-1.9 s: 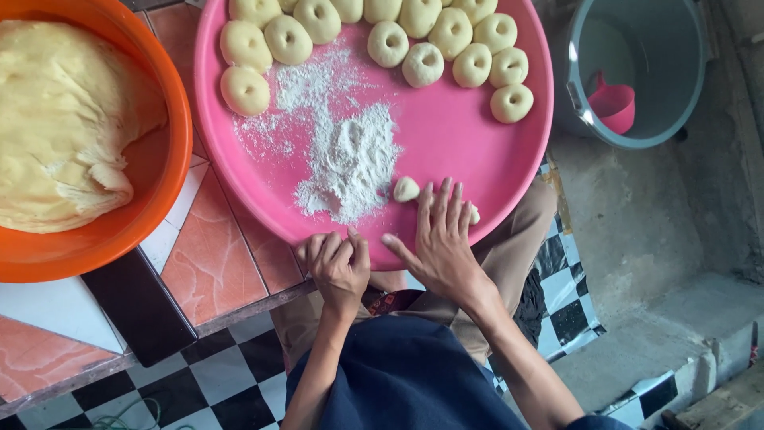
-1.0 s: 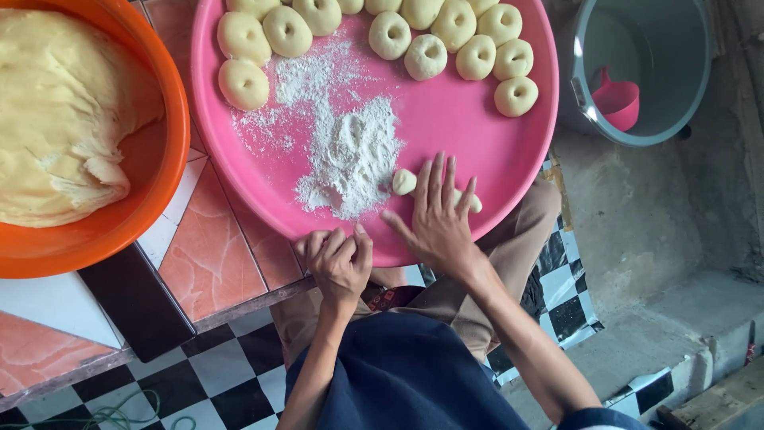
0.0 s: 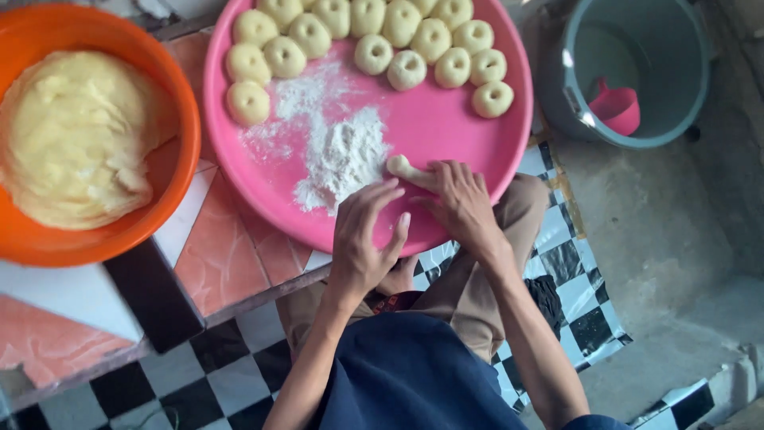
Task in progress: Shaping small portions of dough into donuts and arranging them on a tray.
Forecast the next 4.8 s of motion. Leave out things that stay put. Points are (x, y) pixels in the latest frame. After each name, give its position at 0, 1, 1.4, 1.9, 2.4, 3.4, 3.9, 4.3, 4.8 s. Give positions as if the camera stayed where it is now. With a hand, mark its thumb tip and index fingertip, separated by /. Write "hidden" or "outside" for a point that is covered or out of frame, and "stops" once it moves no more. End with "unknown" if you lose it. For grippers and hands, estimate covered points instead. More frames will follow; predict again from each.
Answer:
small pale dough piece: (420, 177) (425, 197) (435, 204) (438, 205) (392, 230) (425, 222) (423, 242) (419, 243) (413, 244)
left hand: (407, 215)/(401, 192) (432, 214)/(419, 177) (426, 232)/(415, 180) (407, 218)/(397, 190) (371, 188)/(380, 165) (411, 235)/(408, 197) (417, 239)/(411, 226) (415, 237)/(392, 214) (400, 237)/(407, 217)
right hand: (434, 201)/(435, 166) (457, 195)/(459, 167) (453, 195)/(448, 169) (452, 204)/(448, 185) (389, 250)/(398, 225) (456, 220)/(441, 197) (462, 215)/(414, 207) (433, 240)/(430, 211) (428, 249)/(424, 216)

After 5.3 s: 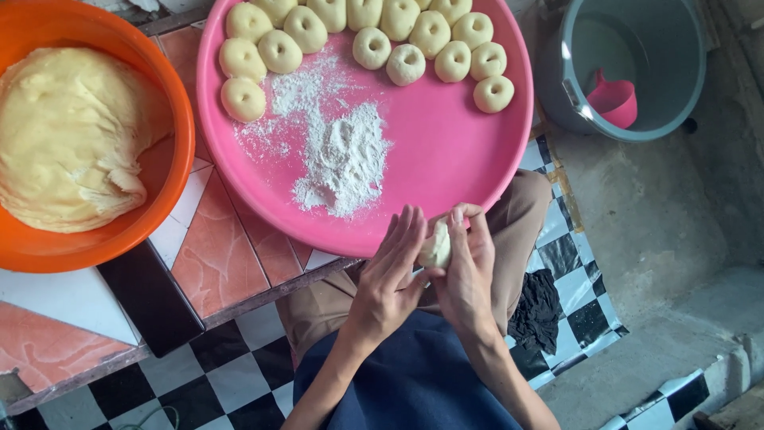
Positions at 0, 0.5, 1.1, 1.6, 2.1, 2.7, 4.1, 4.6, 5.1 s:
small pale dough piece: (436, 245) (416, 234) (424, 201) (428, 175) (438, 135) (417, 167) (417, 143) (418, 189) (420, 150)
left hand: (443, 267)/(430, 224) (410, 246)/(401, 217) (408, 256)/(397, 227) (359, 224)/(350, 229) (350, 218)/(350, 234) (353, 214)/(348, 248) (339, 209)/(343, 243) (340, 215)/(343, 252) (344, 218)/(348, 244)
right hand: (458, 214)/(449, 215) (438, 223)/(420, 209) (426, 183)/(419, 179) (414, 189)/(430, 158) (403, 120)/(439, 73) (379, 202)/(424, 155) (372, 154)/(429, 107) (371, 239)/(417, 184) (383, 153)/(428, 101)

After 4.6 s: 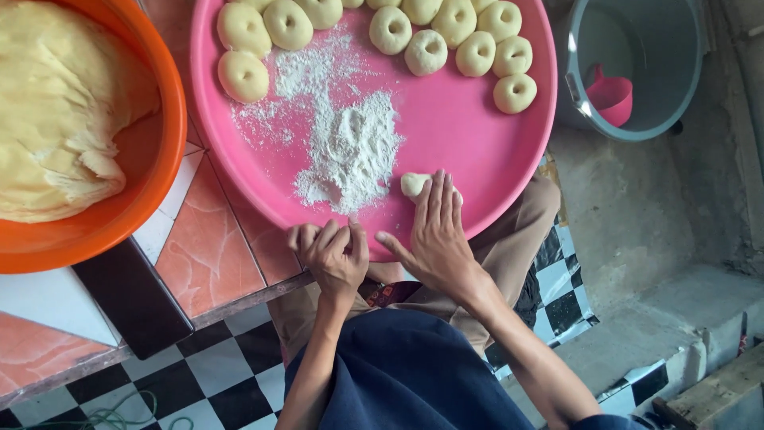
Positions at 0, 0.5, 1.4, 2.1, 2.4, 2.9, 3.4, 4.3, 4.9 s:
small pale dough piece: (429, 189) (433, 148) (426, 196) (441, 140) (433, 175) (438, 170) (443, 139) (441, 154) (427, 195)
right hand: (376, 238)/(427, 184) (395, 149)/(445, 96) (366, 237)/(416, 189) (398, 126)/(443, 79) (376, 199)/(425, 150) (381, 173)/(437, 138) (390, 134)/(441, 87) (391, 146)/(439, 105) (370, 236)/(415, 190)

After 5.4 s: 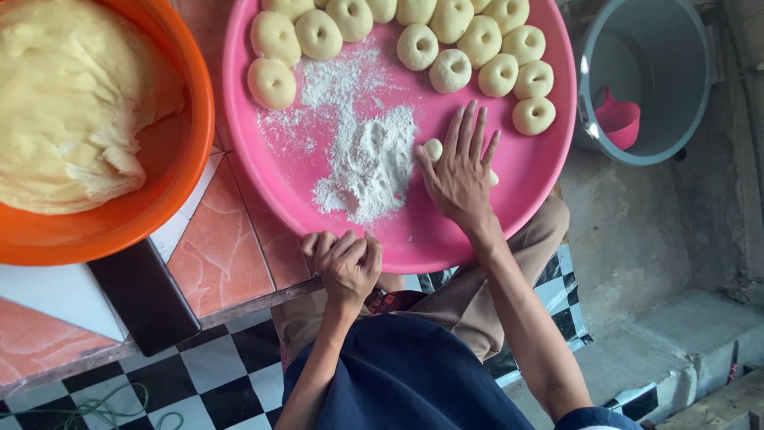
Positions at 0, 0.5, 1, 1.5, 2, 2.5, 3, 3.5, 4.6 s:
small pale dough piece: (460, 162) (442, 192) (449, 196) (450, 172) (435, 213) (452, 166) (435, 213) (443, 179) (455, 188)
right hand: (413, 148)/(456, 114) (382, 215)/(434, 169) (385, 219)/(440, 178) (392, 165)/(451, 129) (377, 253)/(422, 211) (401, 154)/(449, 123) (381, 250)/(421, 208) (389, 176)/(438, 138) (398, 183)/(459, 155)

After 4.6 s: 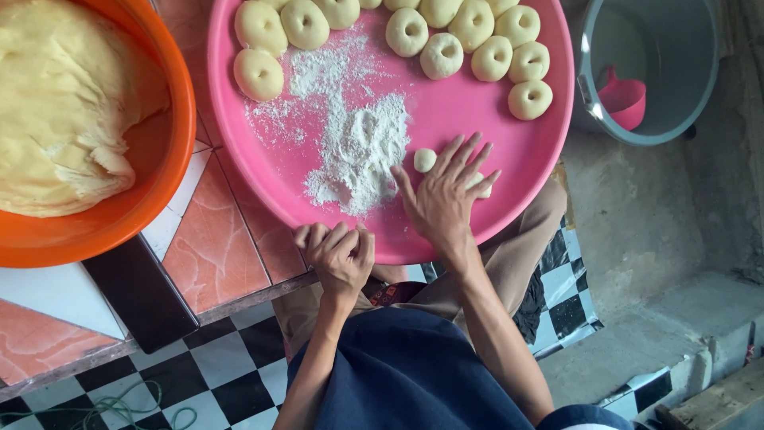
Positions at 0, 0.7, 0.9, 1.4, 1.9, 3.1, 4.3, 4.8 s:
small pale dough piece: (452, 173) (440, 204) (447, 189) (453, 164) (447, 202) (440, 205) (455, 268) (436, 280)
left hand: (356, 220)/(357, 259) (351, 224)/(356, 260) (354, 224)/(358, 261) (352, 219)/(356, 257) (352, 225)/(355, 261) (365, 233)/(360, 240) (453, 298)/(443, 234) (431, 296)/(436, 274)
right hand: (394, 169)/(456, 140) (382, 244)/(427, 197) (385, 213)/(436, 168) (396, 153)/(449, 109) (383, 231)/(432, 185) (436, 215)/(449, 200) (446, 276)/(459, 242) (454, 251)/(442, 243)

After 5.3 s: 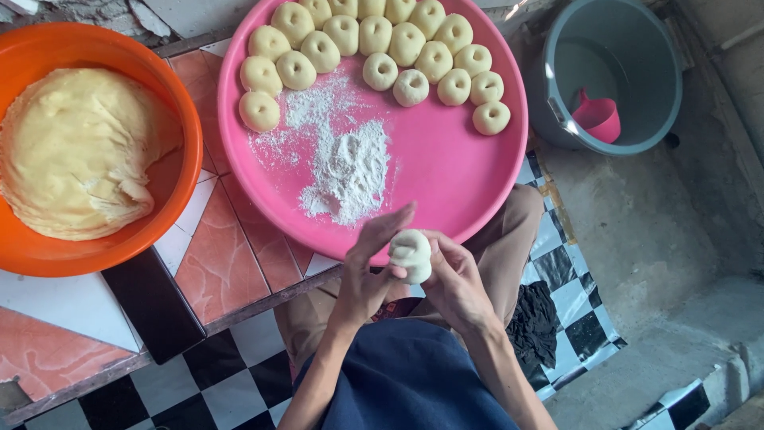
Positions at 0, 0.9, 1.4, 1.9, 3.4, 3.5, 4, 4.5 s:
small pale dough piece: (411, 256) (398, 238) (406, 236) (411, 242) (424, 237) (417, 237) (409, 239) (422, 234)
left hand: (406, 281)/(415, 214) (394, 238)/(401, 214) (408, 251)/(399, 210) (410, 273)/(403, 220) (429, 261)/(406, 209) (427, 257)/(401, 213) (395, 255)/(388, 235) (421, 269)/(408, 251)
right hand: (430, 242)/(408, 238) (418, 252)/(419, 228) (414, 250)/(418, 221) (432, 255)/(423, 243) (441, 250)/(442, 224) (438, 253)/(442, 224) (440, 252)/(432, 236) (448, 245)/(450, 233)

